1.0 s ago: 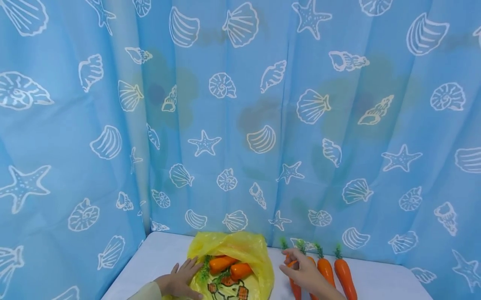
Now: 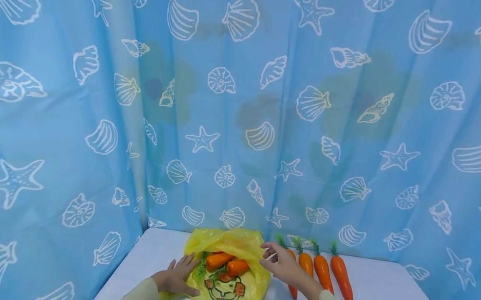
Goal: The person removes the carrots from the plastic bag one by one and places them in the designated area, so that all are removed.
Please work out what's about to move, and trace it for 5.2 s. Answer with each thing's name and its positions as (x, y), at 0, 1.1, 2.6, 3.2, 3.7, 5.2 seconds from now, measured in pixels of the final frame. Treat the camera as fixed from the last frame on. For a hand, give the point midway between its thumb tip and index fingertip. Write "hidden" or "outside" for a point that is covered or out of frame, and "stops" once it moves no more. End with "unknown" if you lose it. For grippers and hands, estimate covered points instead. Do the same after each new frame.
orange toy carrot: (239, 268) (239, 268) (239, 265) (241, 269) (242, 271) (235, 277)
right hand: (262, 248) (240, 252) (239, 260) (241, 264) (241, 266) (242, 279)

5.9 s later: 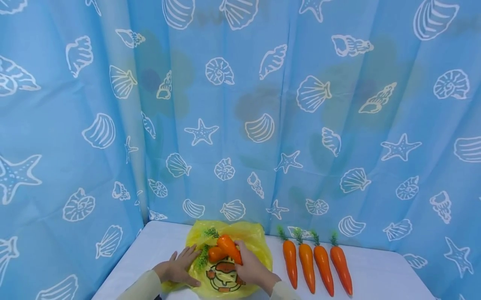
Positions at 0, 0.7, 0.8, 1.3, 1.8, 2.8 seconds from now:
orange toy carrot: (232, 251) (242, 248) (242, 248) (245, 250) (250, 252) (276, 255)
right hand: (236, 249) (238, 232) (238, 232) (240, 235) (247, 239) (273, 241)

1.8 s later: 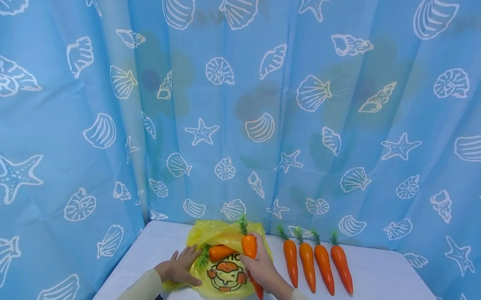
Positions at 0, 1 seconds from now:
orange toy carrot: (250, 252) (277, 255)
right hand: (247, 238) (274, 240)

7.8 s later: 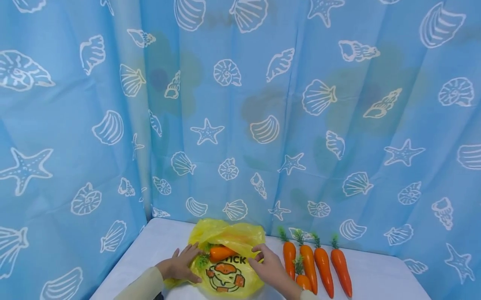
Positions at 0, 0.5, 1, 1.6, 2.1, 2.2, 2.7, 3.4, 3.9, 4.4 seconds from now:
orange toy carrot: (223, 253) (223, 253) (223, 253) (223, 253) (227, 252) (227, 252) (228, 251) (224, 257) (225, 268) (219, 272)
right hand: (252, 251) (242, 250) (239, 251) (237, 256) (235, 252) (235, 251) (234, 248) (227, 254) (226, 265) (219, 268)

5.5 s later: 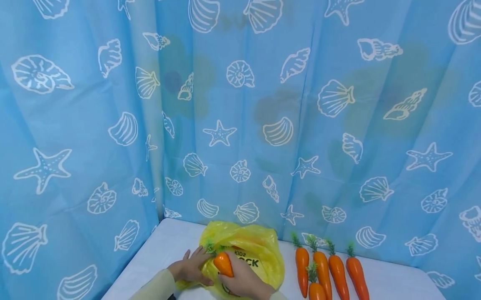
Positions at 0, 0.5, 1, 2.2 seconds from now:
orange toy carrot: (225, 267) (235, 265) (257, 269) (306, 277)
right hand: (222, 261) (232, 256) (257, 261) (305, 270)

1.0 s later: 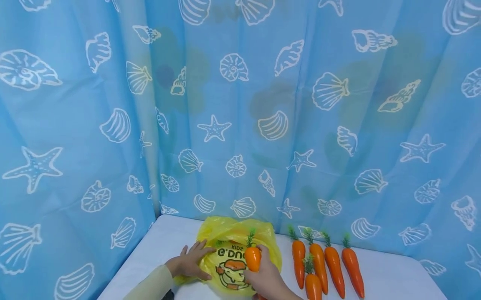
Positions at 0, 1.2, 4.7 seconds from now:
orange toy carrot: (254, 262) (302, 269) hidden
right hand: (254, 255) (301, 263) unknown

